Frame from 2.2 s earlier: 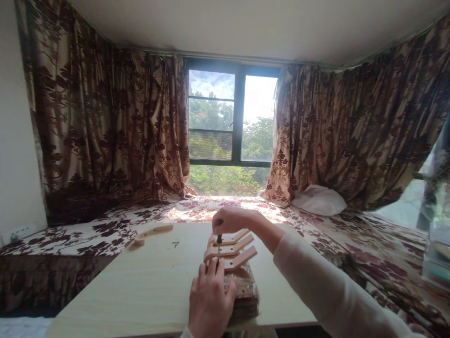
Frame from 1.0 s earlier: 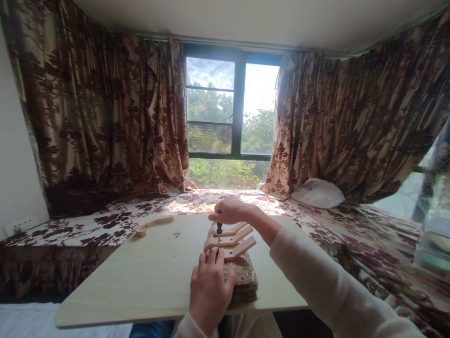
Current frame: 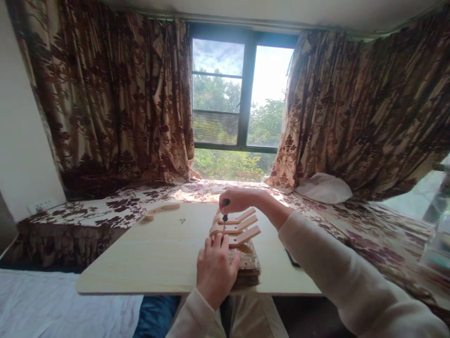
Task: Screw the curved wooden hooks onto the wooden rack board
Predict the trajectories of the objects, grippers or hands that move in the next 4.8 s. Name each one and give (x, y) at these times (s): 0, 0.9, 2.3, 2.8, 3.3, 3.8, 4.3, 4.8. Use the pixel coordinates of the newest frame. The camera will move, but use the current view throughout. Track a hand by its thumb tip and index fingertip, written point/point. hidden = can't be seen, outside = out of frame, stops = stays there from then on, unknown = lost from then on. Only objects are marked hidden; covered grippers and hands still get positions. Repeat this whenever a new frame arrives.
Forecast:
black-handled screwdriver: (225, 217) (225, 217) (237, 222) (233, 220) (230, 220) (226, 217) (225, 218) (223, 218)
right hand: (221, 215)/(220, 211) (220, 214)/(222, 211) (236, 212)/(240, 218) (231, 211)/(235, 216) (226, 211)/(231, 215) (222, 211)/(222, 208) (220, 212)/(221, 209) (217, 211)/(218, 207)

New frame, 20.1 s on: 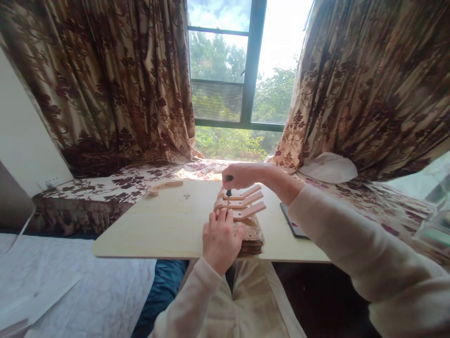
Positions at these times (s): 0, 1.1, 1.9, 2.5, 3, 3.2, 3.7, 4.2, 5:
black-handled screwdriver: (229, 192) (231, 183) (229, 180) stops
left hand: (239, 224)/(234, 212) (242, 224)/(232, 200) (242, 231)/(229, 208) (242, 230)/(231, 207) (242, 229)/(230, 203) (243, 229)/(231, 207) (241, 232)/(230, 204) stops
right hand: (223, 189)/(226, 187) (233, 180)/(229, 183) (233, 177)/(233, 181) (233, 184)/(235, 185) (232, 180)/(236, 182) (231, 178)/(233, 181) (233, 177)/(234, 180) (236, 177)/(238, 179) (230, 177)/(235, 180)

